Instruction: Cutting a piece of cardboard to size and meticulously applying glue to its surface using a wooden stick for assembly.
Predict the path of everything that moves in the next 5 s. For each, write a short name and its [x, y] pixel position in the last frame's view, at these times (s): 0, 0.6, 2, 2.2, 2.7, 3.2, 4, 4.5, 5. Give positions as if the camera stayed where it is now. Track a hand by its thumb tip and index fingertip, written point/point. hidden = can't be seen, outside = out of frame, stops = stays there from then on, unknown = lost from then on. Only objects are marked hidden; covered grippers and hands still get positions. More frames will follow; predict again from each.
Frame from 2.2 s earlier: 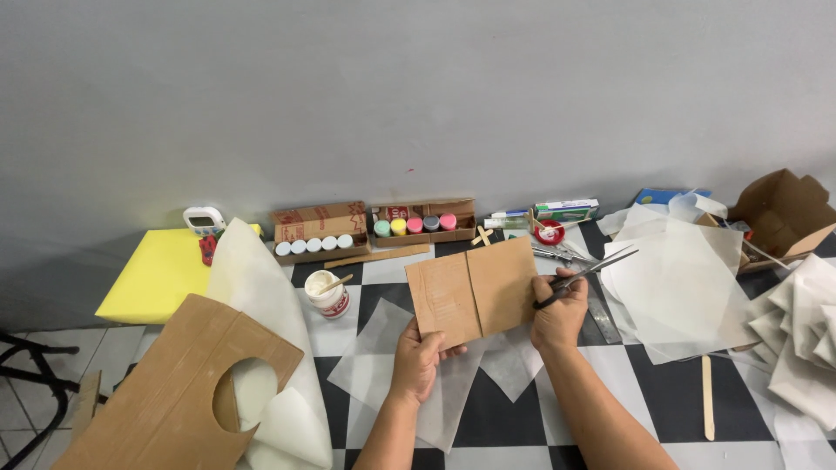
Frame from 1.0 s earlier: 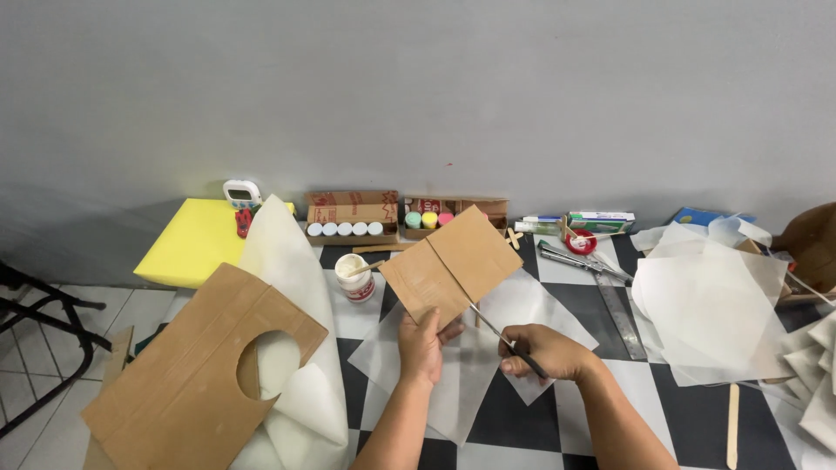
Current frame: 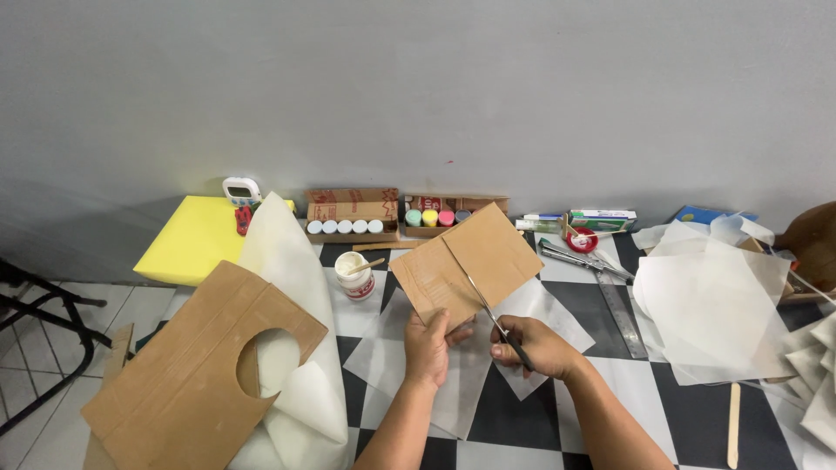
black-handled scissors: [496, 324] [494, 324] [497, 324] [497, 323] [502, 328] [522, 299] [559, 299] [530, 307] [481, 338]
creased cardboard piece: [430, 283] [426, 282] [425, 284] [425, 284] [430, 283] [413, 251] [480, 320] [417, 265] [414, 267]
smooth cardboard square: [492, 252] [485, 250] [498, 260] [499, 261] [511, 263] [530, 265] stops
left hand: [450, 307]/[441, 295] [445, 305]/[435, 292] [451, 306]/[452, 313] [453, 306]/[454, 316] [446, 305]/[456, 317] [420, 299]/[438, 291] [421, 300]/[418, 276] [415, 293]/[409, 281] [415, 302]/[413, 283]
right hand: [484, 353]/[496, 348] [479, 352]/[489, 346] [484, 355]/[493, 343] [486, 354]/[496, 341] [489, 365]/[498, 347] [561, 332]/[488, 318] [539, 336]/[535, 313] [511, 342]/[504, 314] [468, 367]/[473, 349]

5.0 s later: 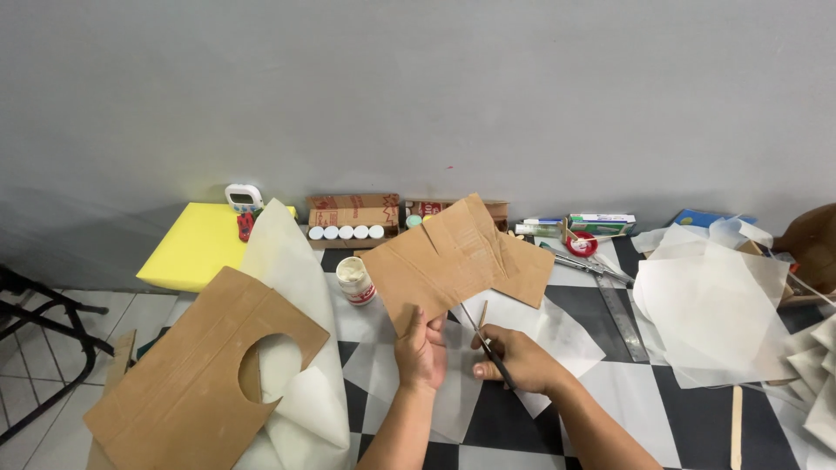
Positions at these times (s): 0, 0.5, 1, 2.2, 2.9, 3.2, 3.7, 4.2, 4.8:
black-handled scissors: [483, 342] [485, 332] [481, 328] [487, 326] [488, 324] [488, 326] [491, 326] stops
creased cardboard piece: [415, 272] [422, 277] [424, 279] [430, 280] [430, 279] [434, 281] [438, 281] stops
left hand: [417, 306]/[415, 288] [434, 309]/[433, 295] [438, 308]/[440, 305] [446, 311]/[451, 305] [448, 310]/[454, 303] [448, 311]/[449, 297] [452, 314]/[457, 313] [460, 315]/[467, 333] [457, 315]/[465, 315]
right hand: [471, 371]/[475, 353] [473, 360]/[470, 340] [470, 357]/[474, 345] [472, 357]/[479, 342] [472, 352]/[480, 340] [478, 358]/[475, 340] [480, 353]/[464, 338] [480, 352]/[486, 349] [475, 345]/[485, 342]

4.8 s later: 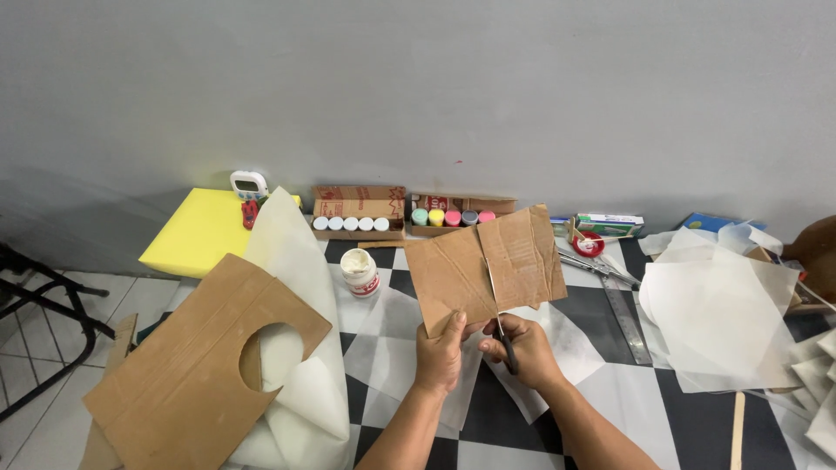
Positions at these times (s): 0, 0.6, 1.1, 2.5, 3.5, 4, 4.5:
black-handled scissors: [500, 325] [499, 319] [504, 317] [581, 291] [573, 299] stops
creased cardboard piece: [448, 278] [450, 279] [460, 282] [409, 279] [458, 274] stops
smooth cardboard square: [557, 267] [557, 267] [557, 267] [557, 267] [557, 267] [559, 272] [526, 270]
wrinkled cardboard rectangle: [522, 258] [500, 235] [500, 235] [500, 235] [500, 235] [503, 253] [500, 262]
translucent white paper sheet: [563, 343] [563, 343] [563, 343] [563, 343] [532, 347] [533, 359] [537, 382]
translucent white paper sheet: [406, 360] [406, 360] [406, 360] [399, 351] [421, 342] [424, 343] [416, 357]
left hand: [463, 311]/[471, 312] [462, 312]/[464, 306] [468, 315]/[473, 312] [449, 332]/[452, 307] [435, 301]/[415, 276] [460, 314]/[465, 296] [485, 323]/[484, 305]
right hand: [480, 342]/[489, 340] [484, 341]/[492, 345] [488, 336]/[495, 338] [602, 297]/[598, 292] [515, 334]/[510, 308] [511, 345]/[500, 322] [496, 351]/[492, 316]

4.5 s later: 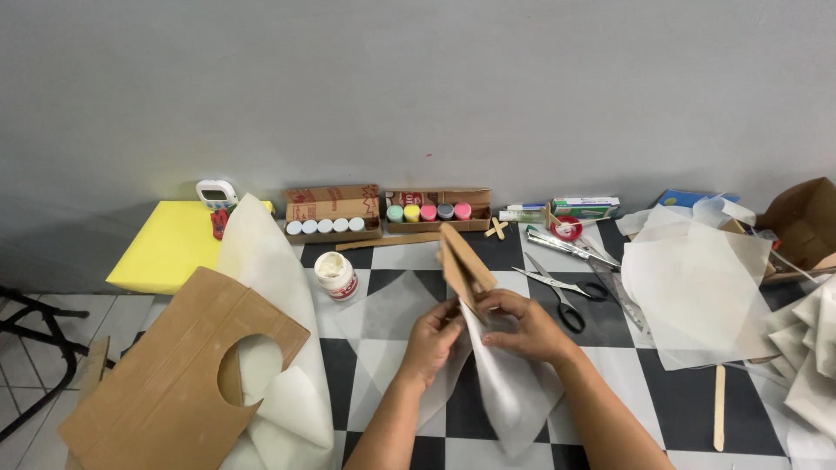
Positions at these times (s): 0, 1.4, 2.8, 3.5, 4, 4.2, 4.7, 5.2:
smooth cardboard square: [460, 278] [462, 291] [510, 346] [524, 363] [530, 386] [542, 404] [544, 403] [546, 390]
wrinkled cardboard rectangle: [469, 257] [520, 240] stops
thin cardboard strip: [453, 298] [453, 298] [433, 371] [383, 359] stops
translucent white paper sheet: [509, 379] [505, 355] [505, 355] [530, 350] [528, 343] [525, 346] [520, 351] [511, 349]
translucent white paper sheet: [402, 343] [402, 343] [391, 370] [385, 373] stops
left hand: [468, 316]/[467, 298] [442, 313]/[445, 290] [450, 352]/[438, 307] [462, 348]/[457, 330] [480, 401]/[467, 360] [478, 405]/[471, 371] [472, 401]/[449, 354] [542, 400]/[522, 342]
right hand: [481, 343]/[476, 308] [508, 310]/[497, 300] [540, 339]/[535, 339] [503, 335]/[536, 327] [505, 386]/[519, 321] [513, 403]/[513, 330] [533, 397]/[513, 316] [556, 333]/[540, 319]

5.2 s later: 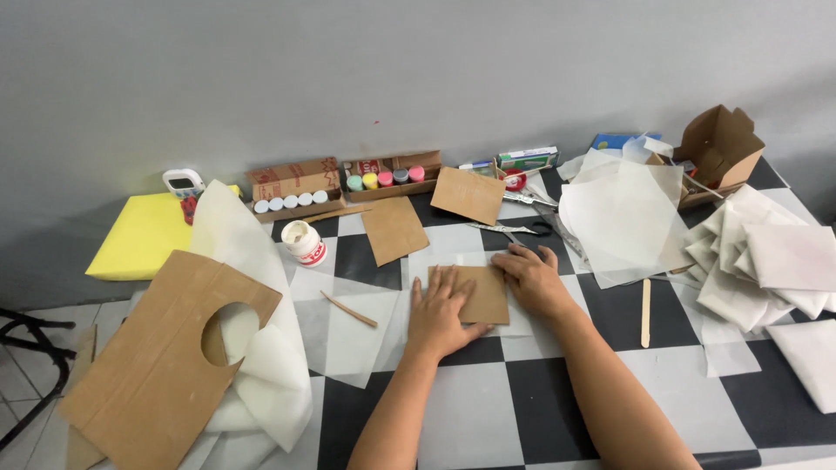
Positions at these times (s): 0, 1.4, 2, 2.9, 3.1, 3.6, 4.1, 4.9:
translucent white paper sheet: [470, 295] [481, 321] [479, 312] [471, 308] [473, 306] [476, 310] [484, 311] [473, 312]
left hand: [491, 327]/[473, 282] [483, 334]/[484, 316] [470, 319]/[471, 311] [467, 327]/[452, 283] [466, 327]/[452, 282] [468, 332]/[456, 287] [469, 337]/[461, 292] [475, 318]/[463, 291]
right hand: [507, 275]/[493, 265] [503, 296]/[505, 289] [500, 310]/[487, 288] [510, 286]/[502, 274] [505, 288]/[503, 265] [489, 287]/[483, 270] [507, 297]/[492, 285] [493, 331]/[480, 264]

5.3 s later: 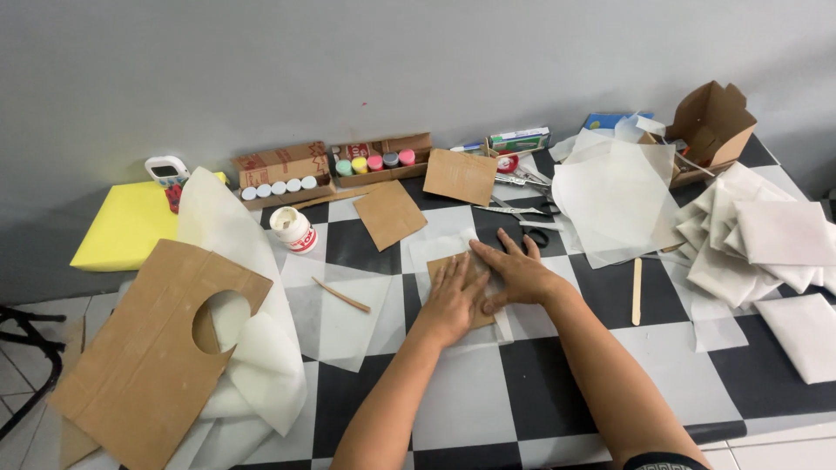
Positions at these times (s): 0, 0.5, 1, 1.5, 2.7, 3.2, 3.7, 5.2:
smooth cardboard square: [461, 290] [455, 285] [458, 283] [455, 282] [465, 302] [463, 297] [459, 277] [453, 268]
translucent white paper sheet: [461, 287] [461, 292] [461, 287] [458, 290] [458, 310] [465, 306] [458, 288] [462, 250]
left hand: [477, 299]/[489, 275] [492, 299]/[487, 287] [499, 315]/[487, 288] [493, 317]/[488, 293] [465, 300]/[479, 288] [470, 304]/[485, 294] [462, 283]/[473, 275] [473, 300]/[473, 278]
right hand: [484, 317]/[472, 246] [486, 341]/[478, 268] [477, 294]/[475, 264] [464, 264]/[468, 238] [473, 271]/[450, 261] [474, 334]/[486, 279] [473, 308]/[479, 255] [309, 202]/[308, 206]

